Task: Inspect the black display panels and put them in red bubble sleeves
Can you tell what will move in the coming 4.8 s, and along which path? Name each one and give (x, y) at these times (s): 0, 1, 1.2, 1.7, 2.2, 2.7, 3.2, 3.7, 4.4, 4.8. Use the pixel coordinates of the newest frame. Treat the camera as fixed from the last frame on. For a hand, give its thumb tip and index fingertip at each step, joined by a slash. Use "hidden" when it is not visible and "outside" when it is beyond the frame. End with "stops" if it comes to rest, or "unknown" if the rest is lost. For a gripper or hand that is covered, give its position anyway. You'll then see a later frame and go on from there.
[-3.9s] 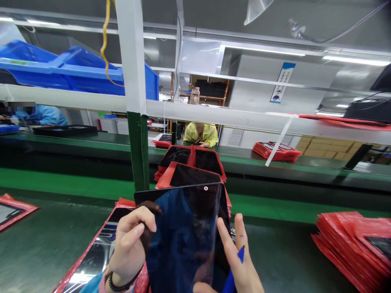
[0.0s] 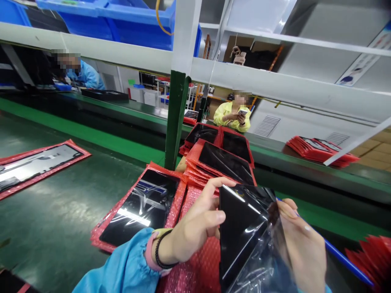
black display panel with clear film: (254, 248) (252, 245) (239, 245) (215, 255) (212, 262) stops
blue pen: (330, 247) (320, 252) (318, 253) (267, 235) (258, 233) (254, 241) (257, 237) (251, 242) (253, 241) (249, 239)
left hand: (228, 216)/(232, 187) (216, 187)/(222, 177) (207, 182)/(213, 180) (201, 193)/(207, 197) (228, 214)/(230, 217) (229, 215)/(229, 219) (229, 215)/(230, 217) (228, 214)/(228, 219) stops

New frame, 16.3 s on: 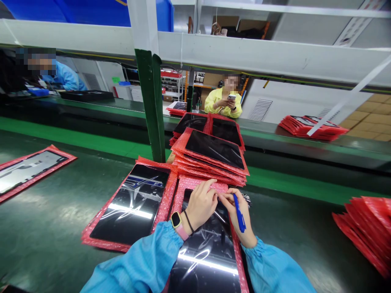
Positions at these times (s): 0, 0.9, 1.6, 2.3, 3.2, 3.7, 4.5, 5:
blue pen: (239, 213) (241, 212) (239, 213) (241, 211) (240, 210) (237, 210) (233, 229) (234, 233)
left hand: (215, 195)/(218, 196) (212, 193)/(216, 194) (215, 195)/(217, 196) (213, 193)/(216, 195) (215, 195)/(220, 198) (212, 191)/(216, 194) (218, 197)/(217, 192) (222, 194)/(221, 187)
right hand: (219, 195)/(226, 194) (220, 194)/(227, 192) (219, 195)/(226, 192) (220, 194)/(226, 192) (219, 195)/(225, 193) (220, 194)/(225, 192) (226, 204)/(223, 202) (229, 212)/(223, 213)

